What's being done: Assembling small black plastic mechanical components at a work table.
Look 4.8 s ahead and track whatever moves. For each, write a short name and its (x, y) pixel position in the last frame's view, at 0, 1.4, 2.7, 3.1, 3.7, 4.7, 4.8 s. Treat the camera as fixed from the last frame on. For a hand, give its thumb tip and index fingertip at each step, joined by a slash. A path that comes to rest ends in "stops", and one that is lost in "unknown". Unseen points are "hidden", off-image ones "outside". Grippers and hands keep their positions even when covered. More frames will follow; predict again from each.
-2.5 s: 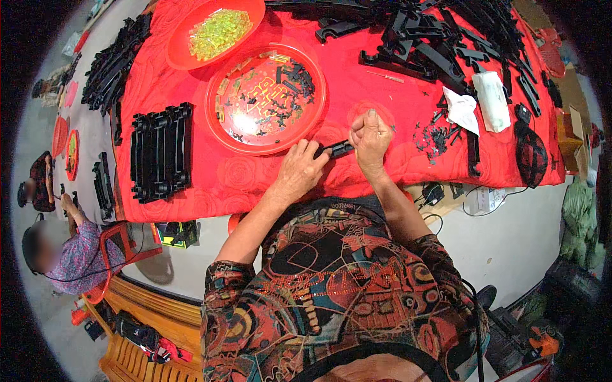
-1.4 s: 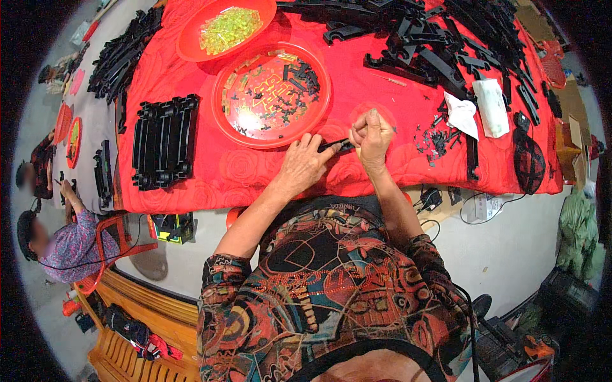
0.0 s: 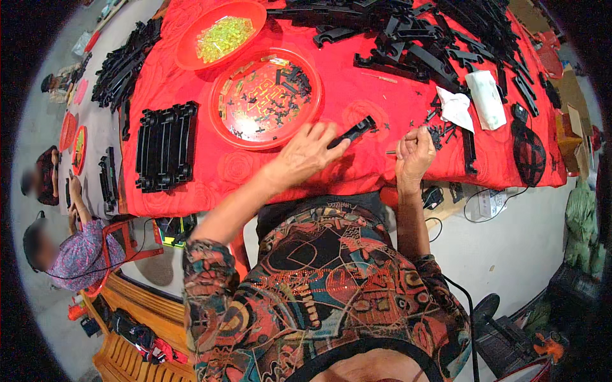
long black plastic bracket: (337, 142) (314, 161) hidden (307, 166) (307, 167) (312, 161) (311, 161)
thin metal hand tool: (395, 153) (362, 152) (330, 159) (330, 159) (327, 159) (371, 149) (372, 149)
left hand: (327, 152)/(346, 139) (301, 172)/(302, 151) unknown
right hand: (426, 128)/(411, 139) (401, 125)/(384, 137) (357, 128)/(338, 131) (355, 129)/(338, 133) (347, 129)/(332, 134) (359, 139)/(362, 130) (349, 148)/(355, 134)

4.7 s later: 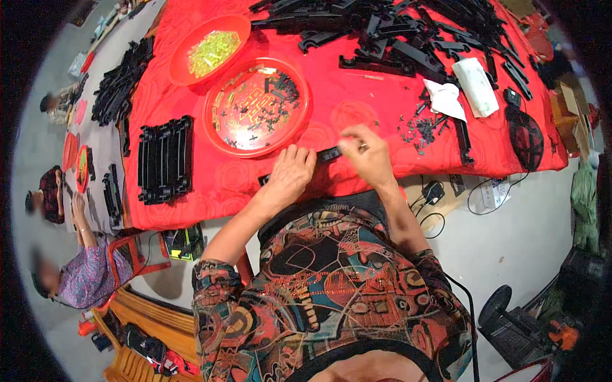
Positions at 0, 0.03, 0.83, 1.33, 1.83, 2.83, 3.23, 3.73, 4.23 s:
long black plastic bracket: (306, 163) (305, 163) (304, 132) (314, 137) (318, 151) (309, 158) stops
thin metal hand tool: (362, 146) (363, 147) (364, 161) (365, 171) (354, 161) (331, 144) (328, 144) stops
left hand: (303, 169)/(312, 150) (301, 171)/(311, 151) (312, 151)/(300, 140) (306, 152)/(301, 133) (304, 158)/(304, 151) (303, 168)/(310, 153) stops
right hand: (349, 138)/(351, 129) (340, 147)/(345, 133) (328, 165)/(336, 157) (345, 161)/(350, 156) (361, 143)/(354, 149) (352, 113)/(339, 111) (347, 113)/(333, 113) (346, 111)/(334, 110) (341, 113)/(330, 112)

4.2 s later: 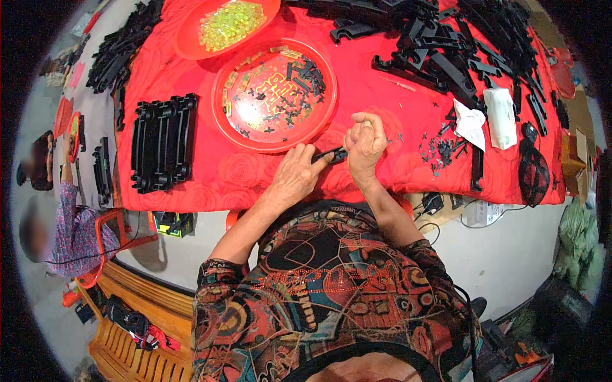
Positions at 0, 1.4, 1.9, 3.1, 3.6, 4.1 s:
long black plastic bracket: (321, 159) (279, 170) (131, 158) (135, 145) stops
thin metal hand tool: (344, 152) (374, 146) (371, 148) (369, 152) (367, 154) (364, 157)
left hand: (316, 168)/(331, 154) (271, 189)/(267, 179) (144, 167)/(137, 162) (124, 141)/(120, 138) (294, 61)/(290, 56) (342, 44)/(334, 31)
right hand: (367, 120)/(355, 117) (405, 117)/(398, 115) (395, 117)/(391, 117) (390, 118)/(387, 118) (388, 122)/(385, 121) (383, 125)/(381, 123)

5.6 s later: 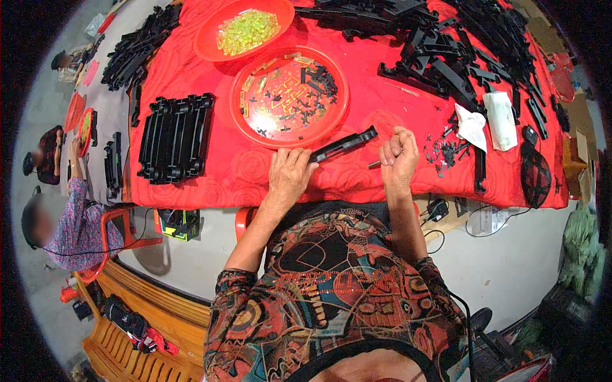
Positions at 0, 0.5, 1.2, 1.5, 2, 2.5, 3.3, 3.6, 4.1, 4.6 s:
thin metal hand tool: (376, 164) (373, 166) (368, 168) (369, 169) (371, 170) (376, 178) (371, 181) (373, 182) hidden hidden
left hand: (315, 166)/(309, 151) (309, 168)/(306, 153) (265, 139)/(266, 152) (260, 131)/(260, 145) (260, 85)/(254, 84) (285, 107)/(280, 105) (327, 168)/(330, 159) (321, 171)/(319, 157) stops

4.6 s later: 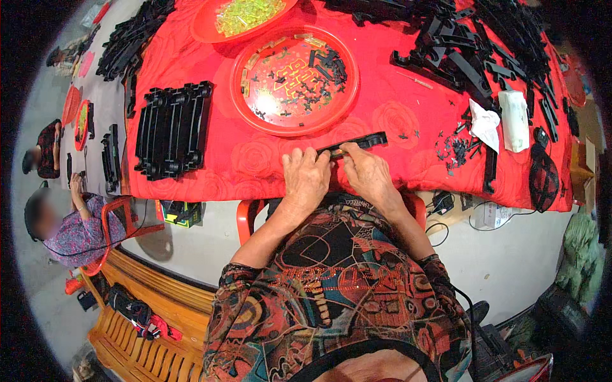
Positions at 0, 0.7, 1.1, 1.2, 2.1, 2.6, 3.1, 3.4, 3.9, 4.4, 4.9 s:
thin metal hand tool: hidden hidden hidden hidden (362, 165) (378, 167) hidden hidden hidden hidden (355, 152)
left hand: (328, 164)/(326, 153) (330, 160)/(327, 153) (334, 161)/(332, 154) (334, 160)/(332, 151) (328, 164)/(331, 150) (329, 167)/(329, 149) (313, 170)/(306, 149) (304, 167)/(307, 148) (309, 165)/(308, 149) unknown
right hand: (349, 159)/(346, 148) (351, 157)/(351, 148) (350, 156)/(351, 146) (350, 156)/(351, 145) (353, 158)/(353, 145) (381, 141)/(371, 132) (339, 163)/(326, 153) (352, 152)/(351, 146) (355, 151)/(354, 145) (354, 155)/(354, 146) (344, 149)/(350, 144)

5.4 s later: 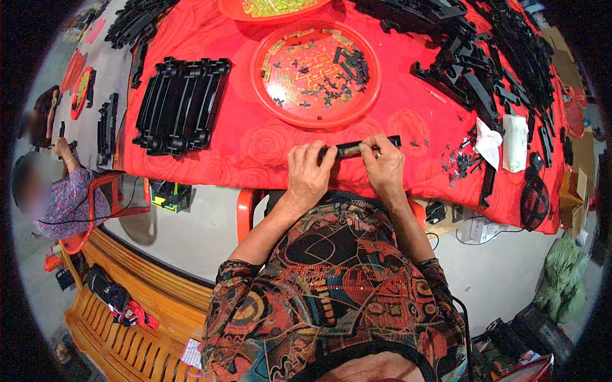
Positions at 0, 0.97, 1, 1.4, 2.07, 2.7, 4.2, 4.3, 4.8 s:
thin metal hand tool: (376, 153) (374, 157) (374, 157) (368, 161) (360, 157) (352, 152) (354, 151) (373, 149) (363, 150)
right hand: (363, 146)/(368, 145) (362, 147)/(366, 147) (361, 147)/(366, 147) (356, 151)/(359, 150) (356, 163)/(351, 152) (381, 130)/(361, 134) (390, 126)/(370, 132) (413, 123)/(392, 126) (400, 123)/(380, 125)

